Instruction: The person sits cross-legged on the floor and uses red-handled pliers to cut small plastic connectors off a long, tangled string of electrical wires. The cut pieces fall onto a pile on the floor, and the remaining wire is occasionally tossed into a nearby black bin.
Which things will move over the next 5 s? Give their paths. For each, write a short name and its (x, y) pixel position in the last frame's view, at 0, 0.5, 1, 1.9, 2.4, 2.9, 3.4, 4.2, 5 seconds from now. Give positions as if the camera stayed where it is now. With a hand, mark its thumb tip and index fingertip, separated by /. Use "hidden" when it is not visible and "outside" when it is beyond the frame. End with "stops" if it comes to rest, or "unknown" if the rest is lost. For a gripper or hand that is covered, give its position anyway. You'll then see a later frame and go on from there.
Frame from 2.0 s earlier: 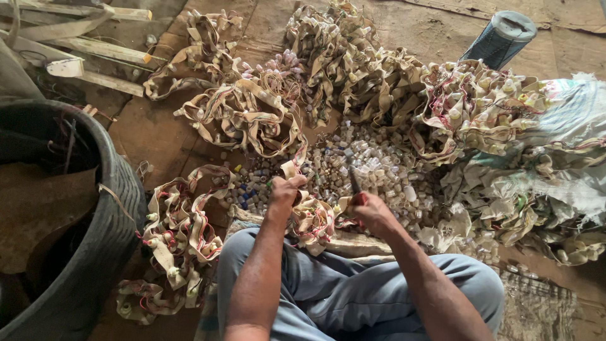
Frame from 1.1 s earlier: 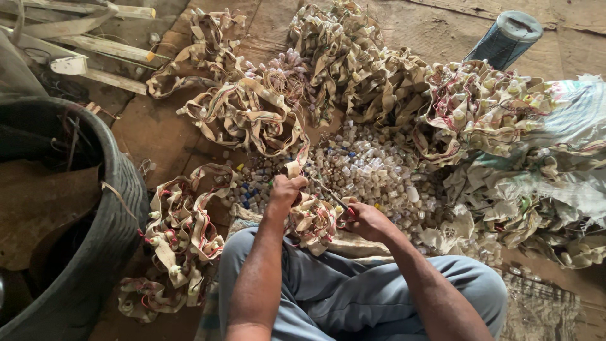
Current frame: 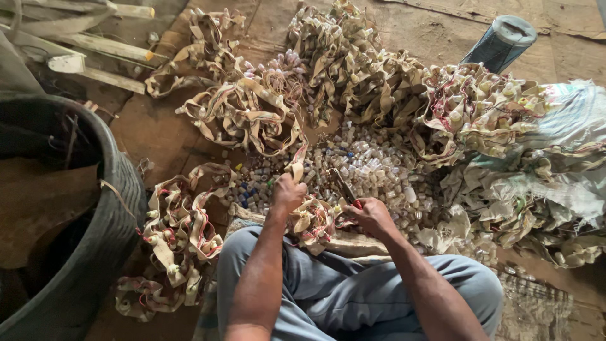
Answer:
red-handled pliers: (349, 194) (352, 210) (354, 219) (354, 219) (354, 219) (355, 215) (342, 194) (338, 192) (336, 194)
tangled beige strip with red wires: (311, 213) (311, 207) (331, 199) (327, 201) (329, 199) (320, 202) (310, 205) stops
left hand: (297, 189)/(295, 190) (308, 183)/(310, 180) (332, 214)/(333, 213) (335, 194)/(338, 200) (341, 191)/(342, 197) (319, 178)/(322, 182) (297, 167)/(306, 171) (300, 169)/(304, 175) (302, 170)/(307, 170)
right hand: (346, 207)/(350, 215) (349, 218)/(356, 228) (348, 184)/(339, 183) (341, 198)/(337, 191) (349, 192)/(346, 188) (353, 221)/(364, 208) (340, 212)/(343, 215) (340, 210)/(347, 203) (335, 207)/(342, 210)

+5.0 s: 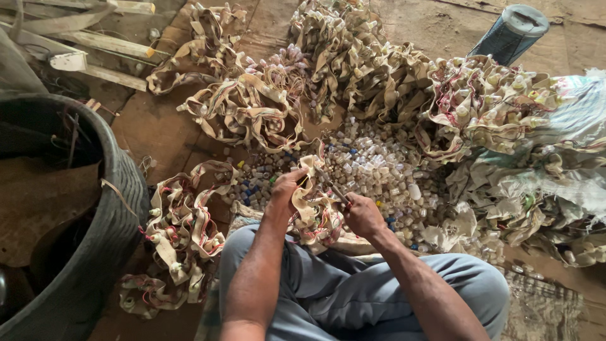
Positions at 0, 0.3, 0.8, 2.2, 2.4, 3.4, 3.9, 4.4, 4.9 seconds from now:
red-handled pliers: (338, 192) (336, 190) (342, 188) (427, 162) (425, 165) (400, 162) (391, 168) (389, 169) (399, 176)
tangled beige strip with red wires: (312, 204) (316, 199) (305, 199) (361, 205) (369, 197) (307, 202) (333, 199) (363, 185) (364, 174)
left hand: (303, 168)/(309, 168) (308, 161)/(313, 168) (291, 162)/(286, 158) (336, 253)/(329, 199) (333, 245)/(335, 202) (196, 229)/(178, 207) (240, 196)/(224, 182) (360, 180)/(368, 180) (363, 171)/(369, 152)
right hand: (338, 206)/(345, 208) (331, 202)/(338, 215) (339, 202)/(339, 208) (408, 157)/(408, 163) (407, 154)/(409, 159) (379, 161)/(388, 166) (372, 161)/(380, 167) (376, 162)/(375, 170) (399, 180)/(396, 177)

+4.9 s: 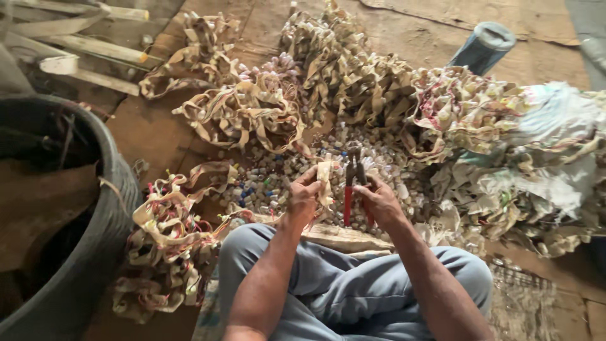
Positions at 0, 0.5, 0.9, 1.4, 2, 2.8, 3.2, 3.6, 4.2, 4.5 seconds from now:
red-handled pliers: (356, 185) (335, 234) (335, 234) (335, 234) (335, 234) (329, 225) (345, 193) (332, 203) stops
tangled beige strip with red wires: (325, 185) (327, 178) (332, 182) (330, 181) (325, 188) (308, 188) (302, 188) (300, 186) (299, 178) (299, 178)
left hand: (324, 181)/(329, 163) (329, 197)/(324, 171) (329, 200)/(327, 171) (330, 200)/(328, 173) (336, 197)/(321, 179) (301, 174)/(291, 165) (291, 173)/(283, 164) (300, 176)/(287, 163) (307, 179)/(292, 162) (307, 179)/(295, 163)
right hand: (358, 189)/(356, 186) (351, 188)/(341, 199) (343, 191)/(342, 188) (349, 184)/(350, 179) (342, 193)/(337, 192) (330, 238)/(338, 239) (341, 213)/(340, 216) (330, 221)/(337, 218) (326, 222)/(334, 222) (328, 219)/(340, 214)

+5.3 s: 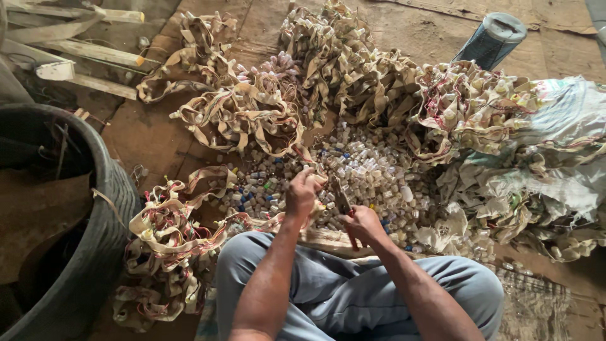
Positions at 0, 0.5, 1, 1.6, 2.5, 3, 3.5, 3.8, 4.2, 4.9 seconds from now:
red-handled pliers: (344, 207) (348, 227) (348, 227) (348, 227) (348, 227) (347, 233) (341, 203) (338, 204) stops
tangled beige strip with red wires: (313, 182) (335, 193) (335, 195) (334, 196) (331, 198) (323, 196) (310, 192) (308, 190) (307, 188) (308, 184)
left hand: (310, 178)/(312, 170) (333, 215)/(344, 183) (335, 197)/(328, 189) (335, 194)/(331, 186) (337, 195)/(336, 191) (326, 187)/(325, 185) (308, 178)/(308, 172) (306, 177)/(304, 171) (306, 177)/(304, 171) (309, 178)/(308, 176)
right hand: (342, 218)/(347, 225) (348, 190)/(344, 189) (346, 195)/(342, 191) (348, 203)/(351, 184) (347, 190)/(343, 197) (343, 229)/(358, 214) (341, 220)/(341, 219) (336, 220)/(341, 222) (336, 225)/(341, 222) (333, 220)/(337, 214)

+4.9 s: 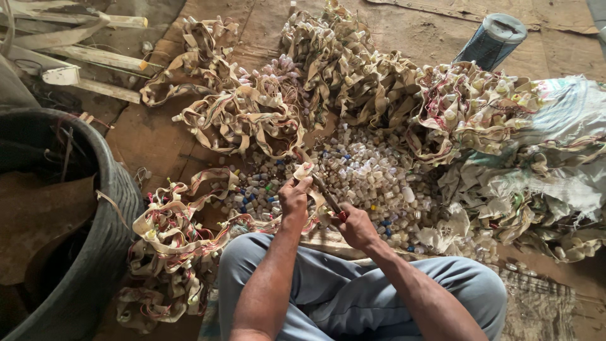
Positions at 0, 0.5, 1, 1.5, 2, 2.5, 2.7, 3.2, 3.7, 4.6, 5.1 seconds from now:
red-handled pliers: (332, 204) (345, 208) (345, 222) (345, 222) (345, 222) (345, 222) (345, 222) (345, 222) (342, 213) (330, 214) (332, 215)
tangled beige strip with red wires: (307, 185) (312, 184) (326, 190) (327, 194) (326, 195) (328, 194) (323, 194) (320, 196) (309, 192) (301, 191) (301, 191)
left hand: (308, 179)/(307, 176) (308, 187)/(313, 180) (329, 215)/(333, 210) (325, 192)/(330, 192) (326, 192)/(328, 191) (327, 192)/(331, 191) (330, 192)/(332, 197) (324, 191)/(321, 191) (315, 186)/(311, 187) (304, 182)/(298, 179) (305, 181)/(302, 181)
right hand: (333, 219)/(336, 214) (342, 212)/(347, 217) (337, 188)/(335, 186) (339, 193)/(335, 192) (339, 200)/(337, 186) (336, 192)/(333, 188) (334, 196)/(330, 194) (345, 187)/(339, 186) (342, 224)/(346, 228) (335, 234)/(337, 229) (337, 236)/(336, 230)

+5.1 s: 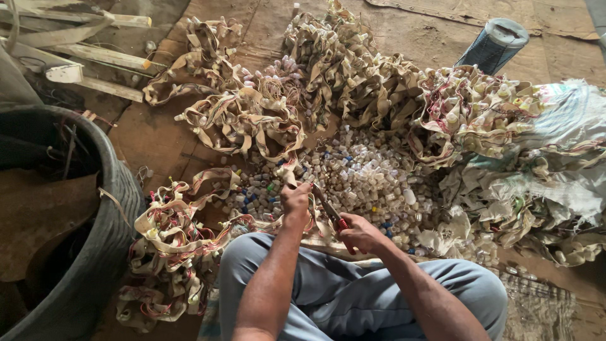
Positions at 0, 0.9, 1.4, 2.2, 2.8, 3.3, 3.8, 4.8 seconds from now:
right hand: (339, 236)/(338, 230) (345, 223)/(349, 225) (327, 215)/(333, 232) (336, 229)/(336, 232) (332, 226)/(330, 223) (337, 228)/(338, 229) (332, 227)/(332, 226) (334, 219)/(336, 228)

